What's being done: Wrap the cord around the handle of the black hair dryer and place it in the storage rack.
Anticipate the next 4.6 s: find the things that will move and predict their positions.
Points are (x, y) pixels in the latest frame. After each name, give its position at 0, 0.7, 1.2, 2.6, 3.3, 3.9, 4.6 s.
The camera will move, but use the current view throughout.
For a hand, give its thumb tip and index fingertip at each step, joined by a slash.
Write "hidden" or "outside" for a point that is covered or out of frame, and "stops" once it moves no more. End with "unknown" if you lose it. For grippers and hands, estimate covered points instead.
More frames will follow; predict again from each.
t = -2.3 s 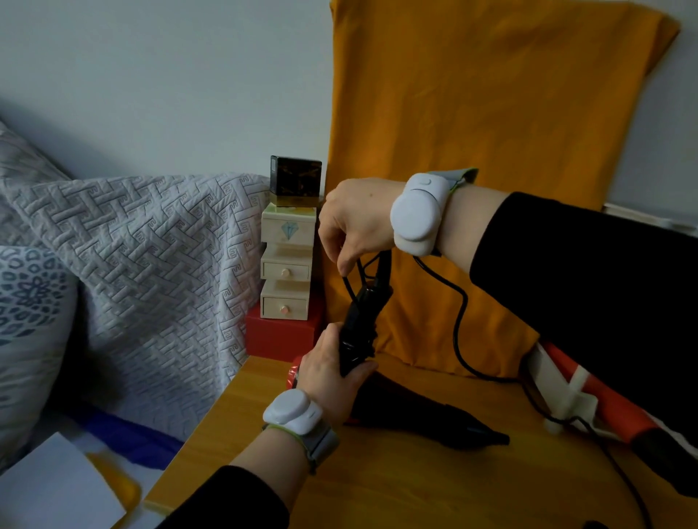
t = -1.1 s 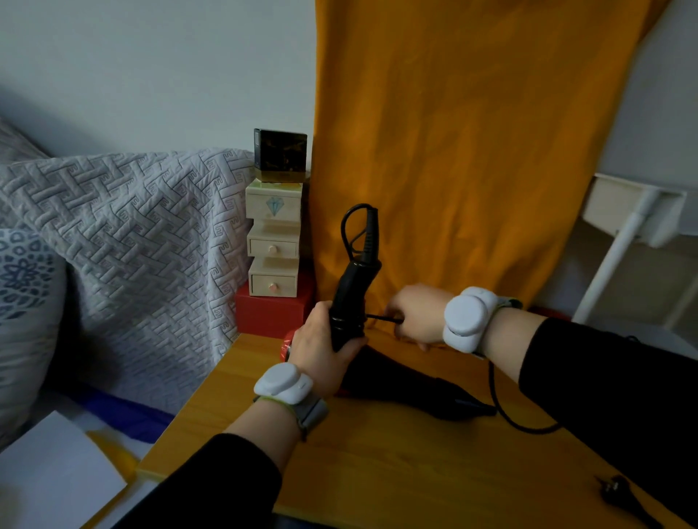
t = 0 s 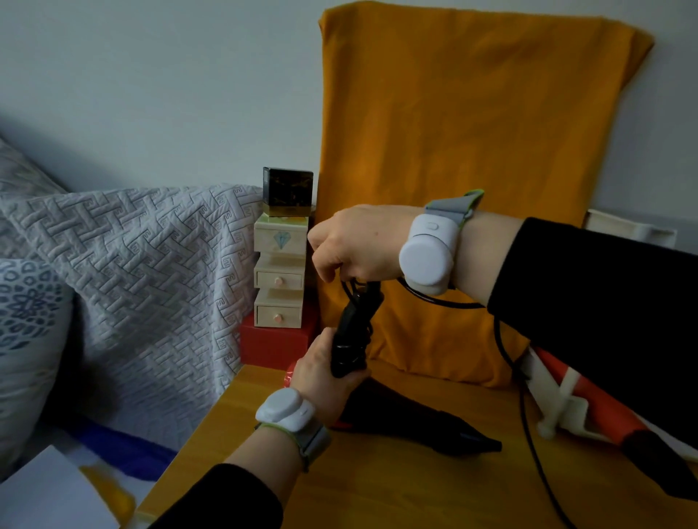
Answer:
left hand: (368, 366)/(350, 335) (357, 374)/(348, 343) (360, 377)/(351, 349) (362, 364)/(342, 331) (361, 365)/(344, 335) (366, 374)/(346, 329) (365, 370)/(343, 331)
right hand: (338, 268)/(325, 276) (323, 246)/(323, 245) (333, 269)/(336, 268) (395, 311)/(378, 315) (324, 270)/(324, 265) (326, 275)/(324, 272) (377, 337)/(379, 342)

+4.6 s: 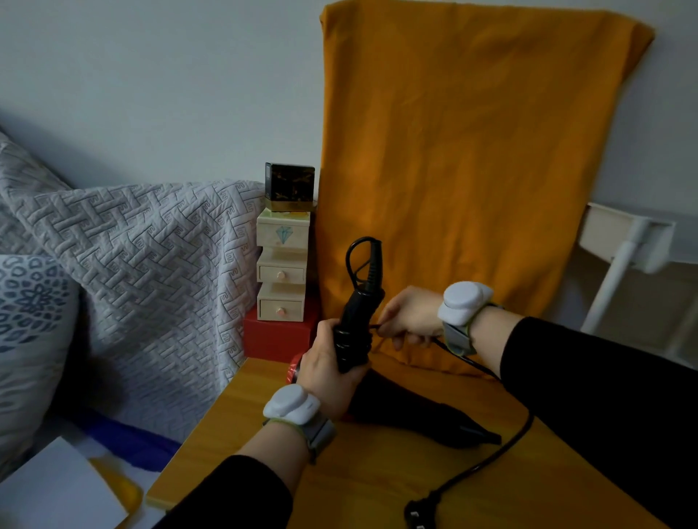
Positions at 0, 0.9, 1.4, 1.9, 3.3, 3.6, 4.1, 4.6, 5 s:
left hand: (366, 362)/(345, 324) (370, 355)/(347, 316) (367, 358)/(348, 315) (367, 361)/(347, 317) (369, 357)/(346, 309) (366, 355)/(346, 308) (367, 352)/(346, 311) stops
right hand: (378, 330)/(380, 334) (383, 301)/(377, 304) (317, 274)/(317, 270) (322, 268)/(334, 257) (413, 337)/(409, 347) (427, 332)/(427, 348) (368, 282)/(362, 286) (329, 265)/(332, 251) (322, 244)/(320, 238)

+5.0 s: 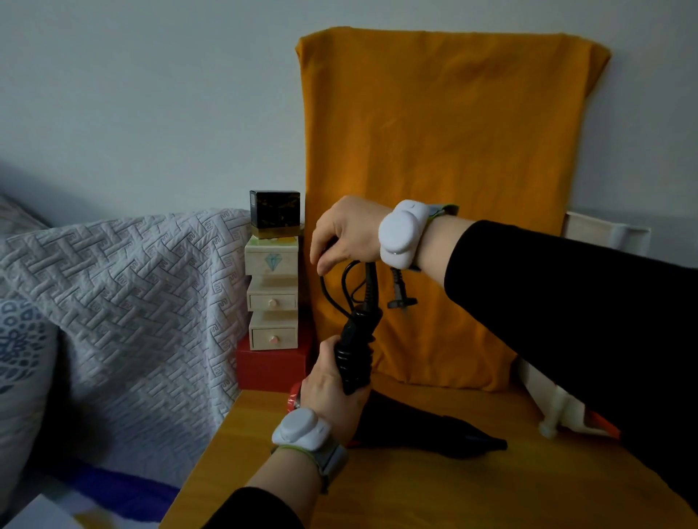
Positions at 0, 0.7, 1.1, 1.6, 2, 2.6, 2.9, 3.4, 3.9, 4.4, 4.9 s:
black hair dryer with cord: (373, 409) (373, 411) (375, 411) (378, 410) (382, 410) (386, 409) (388, 410) (398, 416) (386, 406) stops
left hand: (368, 381)/(347, 336) (369, 383)/(347, 338) (369, 382)/(344, 323) (368, 377)/(345, 334) (377, 374)/(347, 340) (385, 372)/(342, 332) (385, 374)/(344, 333) (397, 380)/(358, 338) (391, 325)/(374, 306) (387, 327)/(364, 293) (385, 330)/(374, 308)
right hand: (314, 270)/(311, 264) (344, 301)/(361, 308) (367, 340)/(384, 340) (414, 370)/(400, 379) (387, 382)/(383, 375) (377, 330)/(380, 358) (377, 324)/(380, 353) (375, 315)/(377, 344) (385, 308)/(389, 338) (388, 306)/(391, 337) (397, 308)/(401, 340)

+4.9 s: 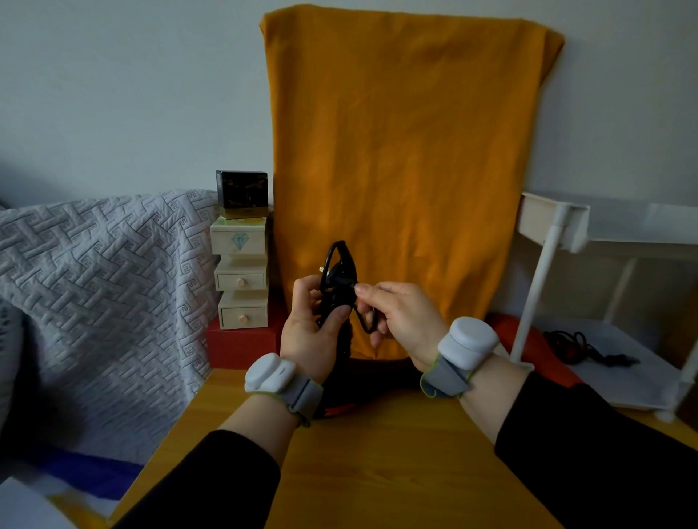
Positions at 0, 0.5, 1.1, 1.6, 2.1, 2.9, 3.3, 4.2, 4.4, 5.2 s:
black hair dryer with cord: (341, 372) (347, 369) (348, 366) (344, 365) (350, 363) (359, 366) (374, 371) (384, 380) (394, 380) (394, 403)
left hand: (345, 305)/(332, 283) (345, 307)/(336, 292) (344, 310)/(336, 290) (340, 309)/(331, 285) (352, 326)/(338, 290) (362, 333)/(339, 292) (376, 346)/(354, 310) (381, 362)/(372, 323) (388, 365)/(379, 328) (398, 430)/(394, 367)
right hand: (354, 282)/(358, 311) (362, 286)/(390, 318) (348, 289)/(370, 306) (335, 278)/(348, 295) (343, 281)/(352, 289) (341, 241)/(348, 243) (339, 298)/(352, 299) (383, 272)/(398, 275) (406, 268)/(424, 274) (433, 422)/(429, 422)

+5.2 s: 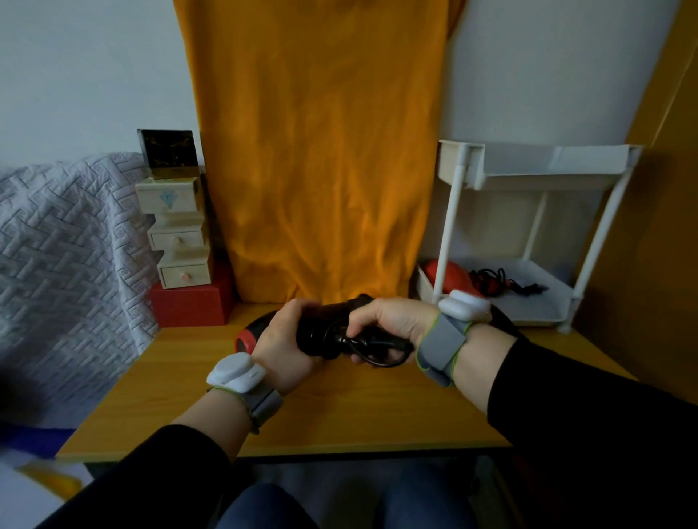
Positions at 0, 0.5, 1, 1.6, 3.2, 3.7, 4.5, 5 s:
black hair dryer with cord: (318, 329) (324, 329) (325, 250) (366, 166) (550, 117) (545, 135) (529, 146) (533, 141)
left hand: (325, 354)/(320, 302) (303, 337)/(286, 294) (314, 272)/(225, 224) (365, 225)/(314, 207) (471, 120)/(469, 110) unknown
right hand: (348, 338)/(347, 340) (358, 349)/(357, 354) (382, 277)/(374, 282) (462, 192)/(408, 189) (571, 141)/(600, 161) (574, 137)/(587, 157) (579, 141)/(606, 130) (621, 132)/(610, 120)

